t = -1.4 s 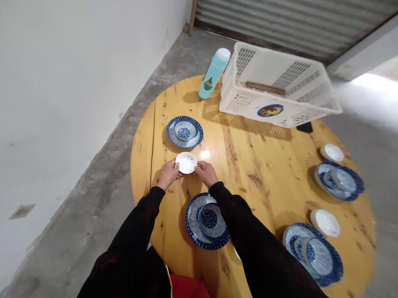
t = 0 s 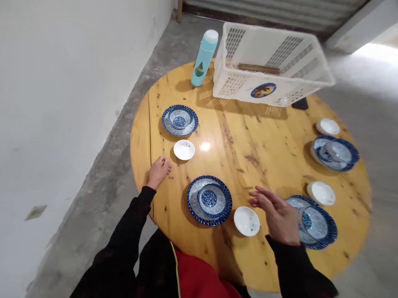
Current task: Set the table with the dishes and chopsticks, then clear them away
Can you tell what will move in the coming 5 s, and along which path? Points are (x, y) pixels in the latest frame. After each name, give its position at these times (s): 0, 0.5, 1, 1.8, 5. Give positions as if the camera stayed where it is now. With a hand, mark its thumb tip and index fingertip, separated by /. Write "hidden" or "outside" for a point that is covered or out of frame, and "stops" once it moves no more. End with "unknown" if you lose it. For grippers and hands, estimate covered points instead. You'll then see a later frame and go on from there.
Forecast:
small white dish: (184, 150) (185, 149) (185, 149) (185, 148) (208, 139)
left hand: (169, 160)/(169, 164) (177, 154)/(176, 156) (177, 154)/(177, 155) (176, 152)/(176, 154) outside
right hand: (258, 192)/(255, 189) (296, 236)/(290, 233) (290, 236)/(285, 233) (279, 249)/(274, 246) outside

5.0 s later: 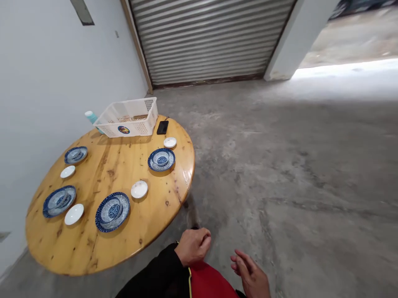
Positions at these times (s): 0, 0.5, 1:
left hand: (208, 239)/(212, 242) (233, 178)/(236, 180) (228, 150)/(231, 152)

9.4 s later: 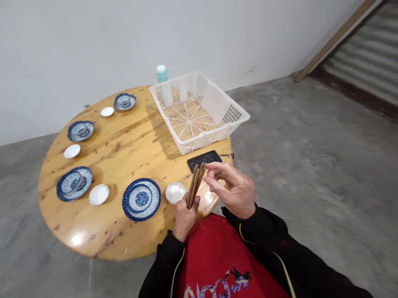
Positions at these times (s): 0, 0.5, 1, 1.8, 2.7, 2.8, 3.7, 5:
bundle of wooden chopsticks: (195, 186) (198, 187) (199, 185) (195, 184) (169, 190) (177, 193) (173, 207) (176, 207)
pair of wooden chopsticks: hidden hidden hidden hidden (201, 182) (198, 180) (180, 194) (178, 195)
left hand: (198, 197)/(196, 204) (196, 196)/(195, 199) (193, 196)/(193, 197) (197, 196)/(199, 209) (176, 205)/(178, 208) (183, 212)/(184, 209) (182, 223)/(184, 234) (185, 220)/(189, 230)
right hand: (205, 178)/(204, 168) (207, 177)/(209, 166) (210, 172)/(214, 168) (207, 169)/(211, 175) (212, 156)/(217, 159) (203, 156)/(210, 160) (176, 172)/(181, 173) (167, 175)/(174, 174)

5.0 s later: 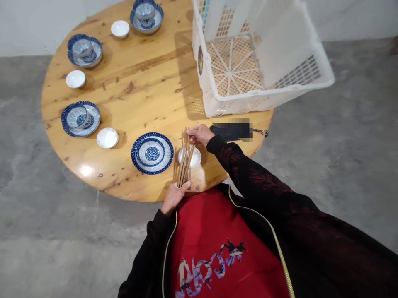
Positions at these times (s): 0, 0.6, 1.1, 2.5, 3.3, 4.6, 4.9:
bundle of wooden chopsticks: (183, 168) (171, 170) (158, 173) (154, 174) (184, 186) (141, 276) (129, 270)
left hand: (191, 182)/(191, 190) (178, 182)/(181, 190) (166, 187)/(170, 190) (164, 187)/(168, 188) (192, 204)/(196, 211) (162, 268)/(167, 251) (148, 266)/(155, 247)
right hand: (182, 133)/(189, 134) (199, 143)/(204, 150) (190, 156)/(193, 159) (188, 156)/(193, 158) (188, 195)/(193, 196) (193, 201)/(192, 202) (192, 205)/(192, 205)

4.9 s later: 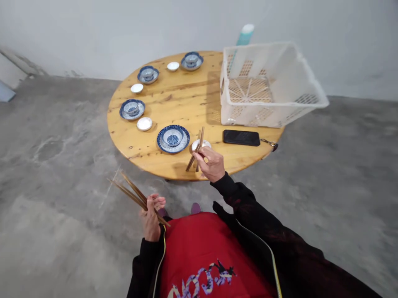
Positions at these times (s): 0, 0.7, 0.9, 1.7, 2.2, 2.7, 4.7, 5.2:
bundle of wooden chopsticks: (136, 196) (117, 177) (121, 178) (121, 142) (123, 135) (126, 126) (130, 127) (130, 127)
pair of wooden chopsticks: (193, 156) (128, 167) (130, 164) (140, 135) (143, 130) stops
left hand: (150, 196)/(157, 196) (119, 188)/(124, 186) (123, 187)/(129, 195) (127, 148)/(132, 157) (127, 141)/(132, 148) (130, 133)/(130, 139) stops
right hand: (195, 153)/(195, 158) (130, 154)/(139, 161) (131, 151)/(139, 157) (144, 123)/(149, 129) (149, 120)/(151, 124) (150, 117)/(152, 117) stops

